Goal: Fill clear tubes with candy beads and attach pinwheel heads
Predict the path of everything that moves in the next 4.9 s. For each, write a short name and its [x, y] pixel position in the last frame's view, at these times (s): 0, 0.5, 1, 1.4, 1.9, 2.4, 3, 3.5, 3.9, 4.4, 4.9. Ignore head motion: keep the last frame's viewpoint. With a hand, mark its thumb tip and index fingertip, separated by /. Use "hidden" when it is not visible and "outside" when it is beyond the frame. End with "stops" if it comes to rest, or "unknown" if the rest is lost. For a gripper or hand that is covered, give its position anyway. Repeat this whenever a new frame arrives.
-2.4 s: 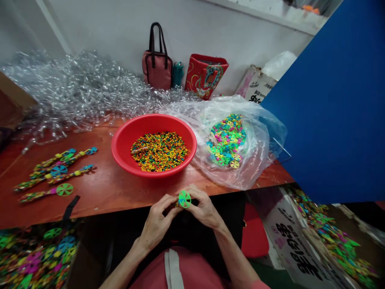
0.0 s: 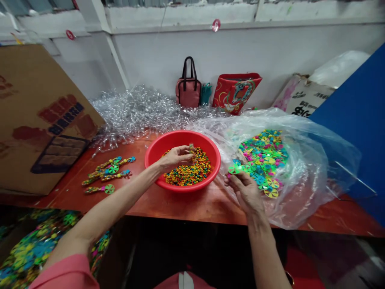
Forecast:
clear tube filled with candy beads: [190, 150] [189, 202] [180, 199] [156, 233] [110, 234] [65, 255] hidden hidden hidden hidden hidden
green pinwheel head with pink cap: [235, 169] [206, 170] [200, 180] [177, 202] [131, 209] [88, 229] hidden hidden hidden hidden hidden
bunch of finished pinwheel candy tubes: [108, 174] [108, 174] [108, 174] [108, 174] [108, 174] [108, 174] [106, 174] [113, 184] [62, 222] hidden hidden
left hand: [196, 156]/[195, 153] [196, 197]/[204, 193] [195, 205]/[194, 194] [164, 228]/[171, 223] [129, 230]/[135, 224] [96, 238]/[102, 240] [87, 187]/[81, 176] [107, 171]/[116, 169] [48, 214]/[66, 210] [87, 186]/[88, 174] [164, 144]/[164, 135]
right hand: [231, 176]/[232, 176] [201, 178]/[202, 175] [192, 188]/[194, 187] [170, 209]/[172, 204] [130, 218]/[134, 214] [86, 235]/[93, 234] [104, 194]/[104, 178] [100, 199]/[101, 183] [59, 247]/[52, 235] [58, 286]/[61, 273] [185, 163]/[179, 158]

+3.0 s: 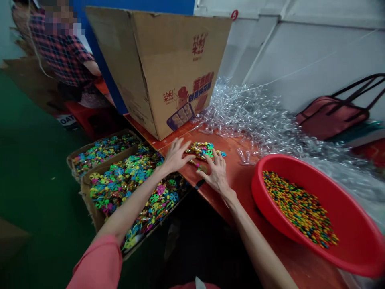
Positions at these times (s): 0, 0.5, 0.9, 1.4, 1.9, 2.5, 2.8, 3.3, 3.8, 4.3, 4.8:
bunch of finished pinwheel candy tubes: [203, 152] [195, 160] [159, 165] hidden hidden hidden hidden hidden hidden hidden hidden
handful of clear plastic tubes: hidden hidden hidden hidden hidden [289, 149] [296, 142] [379, 169] [326, 217] stops
aligned bundle of clear tubes: hidden hidden hidden hidden hidden hidden hidden hidden hidden [285, 169] [238, 163]
left hand: [194, 155]/[189, 142] [203, 149]/[205, 151] [162, 156]/[165, 159] [196, 155]/[195, 144] [259, 157]/[263, 148] [272, 154]/[275, 145] [283, 146]/[280, 141] [334, 167]/[332, 160] [310, 182]/[306, 169] [302, 170]/[301, 168] [244, 161]/[230, 158]
right hand: [197, 169]/[202, 155] [187, 168]/[191, 155] [152, 181]/[152, 170] [164, 221]/[162, 209] [377, 233]/[362, 217] [286, 158]/[281, 145] [283, 150]/[281, 138] [338, 173]/[328, 152] [321, 219]/[312, 205] [296, 191]/[289, 183] [247, 210]/[229, 194]

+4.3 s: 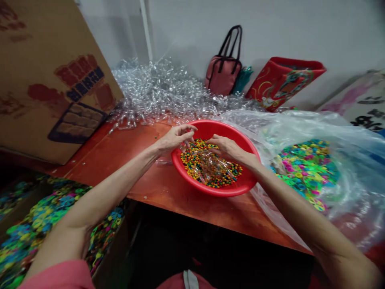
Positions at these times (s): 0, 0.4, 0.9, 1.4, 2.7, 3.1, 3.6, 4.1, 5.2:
aligned bundle of clear tubes: [186, 138] [149, 152] [150, 165] [192, 171] [193, 134] [189, 129] [190, 132] [199, 142] [192, 132]
left hand: [195, 134]/[197, 132] [151, 148]/[142, 151] [156, 165]/[154, 162] [177, 167]/[185, 162] [202, 133]/[201, 135] [204, 130]/[200, 129] [202, 134]/[200, 131] [207, 151]/[204, 148] [202, 137]/[199, 134]
right hand: [209, 150]/[205, 146] [168, 193]/[150, 187] [168, 188]/[156, 179] [196, 175]/[204, 169] [210, 150]/[205, 149] [202, 158]/[198, 159] [205, 165]/[206, 165] [207, 151]/[208, 154] [207, 155]/[212, 155]

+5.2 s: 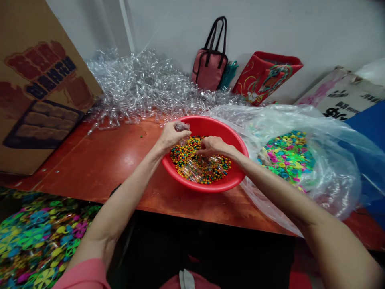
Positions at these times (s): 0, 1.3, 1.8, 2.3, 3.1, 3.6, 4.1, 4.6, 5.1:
left hand: [192, 133]/[188, 130] [198, 141]/[196, 135] [194, 133]/[189, 127] [193, 130]/[188, 125] [191, 129]/[186, 124] [192, 128]/[185, 124] [192, 129]/[185, 122] [190, 127]/[183, 122] [189, 125]/[182, 121]
right hand: [197, 152]/[203, 152] [192, 132]/[194, 129] [218, 159]/[210, 161] [208, 158]/[214, 162] [206, 138]/[208, 139] [200, 154]/[197, 156] [195, 161]/[195, 161] [215, 152]/[213, 155] [200, 168]/[196, 168]

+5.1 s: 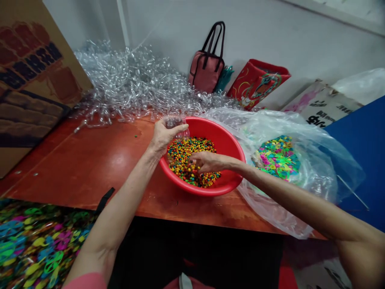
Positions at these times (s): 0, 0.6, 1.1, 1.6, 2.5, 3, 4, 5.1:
aligned bundle of clear tubes: [177, 126] [176, 124] [174, 121] [176, 124] [175, 125] [175, 126] [175, 124] [157, 135]
left hand: [190, 126]/[182, 122] [187, 122]/[177, 118] [180, 116]/[170, 114] [187, 121]/[177, 117] [188, 122]/[177, 118] [187, 122]/[177, 119] [187, 122]/[177, 119] [168, 127]/[161, 124]
right hand: [198, 170]/[194, 170] [172, 165]/[167, 155] [188, 121]/[192, 121] [202, 145]/[199, 148] [208, 156]/[199, 149] [209, 152]/[200, 147] [205, 146]/[202, 144] [212, 152]/[205, 148]

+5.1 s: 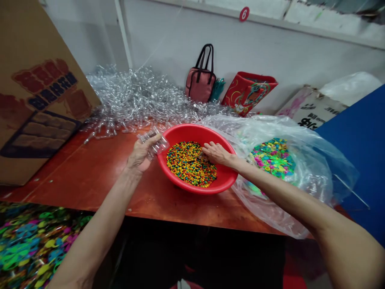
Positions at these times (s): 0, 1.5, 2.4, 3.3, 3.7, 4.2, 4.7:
aligned bundle of clear tubes: [155, 142] [170, 137] [176, 136] [180, 138] [176, 139] [178, 139] [170, 141]
red basin of candy beads: [197, 159] [207, 157] stops
left hand: [164, 135]/[158, 133] [185, 135]/[177, 129] [189, 137]/[182, 130] [191, 140]/[184, 133] [189, 139]/[182, 133] [189, 140]/[183, 134] [184, 142]/[178, 137]

